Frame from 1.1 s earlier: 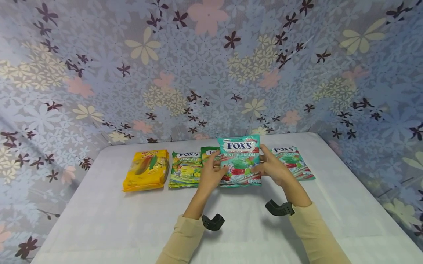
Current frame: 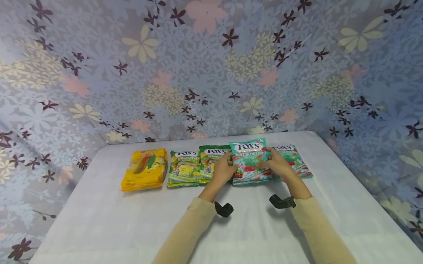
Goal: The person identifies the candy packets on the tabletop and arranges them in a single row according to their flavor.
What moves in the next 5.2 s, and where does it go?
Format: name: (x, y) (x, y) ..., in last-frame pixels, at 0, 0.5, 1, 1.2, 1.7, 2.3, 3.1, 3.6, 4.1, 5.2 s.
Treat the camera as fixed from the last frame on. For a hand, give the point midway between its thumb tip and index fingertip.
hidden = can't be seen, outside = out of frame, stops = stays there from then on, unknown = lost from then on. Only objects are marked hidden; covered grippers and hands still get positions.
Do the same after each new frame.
teal Fox's Mint Blossom candy packet: (291, 161) (291, 161) (291, 161) (291, 161) (291, 161) (287, 162) (287, 162) (290, 164) (291, 162) (256, 165)
left hand: (241, 158) (243, 157) (241, 162) (241, 162) (242, 165) (270, 160) (283, 157) (286, 157) (280, 156) (245, 158)
right hand: (266, 155) (266, 154) (264, 156) (264, 156) (267, 153) (295, 146) (305, 156) (306, 160) unknown

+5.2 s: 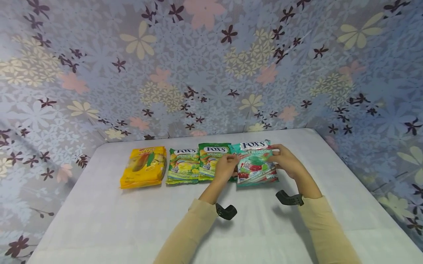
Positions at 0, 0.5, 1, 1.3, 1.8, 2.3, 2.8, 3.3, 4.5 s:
teal Fox's Mint Blossom candy packet: (255, 163) (246, 164) (240, 165) (239, 165) (240, 164) (239, 163) (240, 163) (250, 161) (279, 157)
left hand: (244, 156) (233, 155) (228, 155) (225, 153) (224, 151) (224, 150) (224, 150) (235, 149) (270, 150)
right hand: (272, 152) (262, 152) (258, 150) (257, 150) (258, 148) (258, 148) (258, 148) (268, 146) (295, 143)

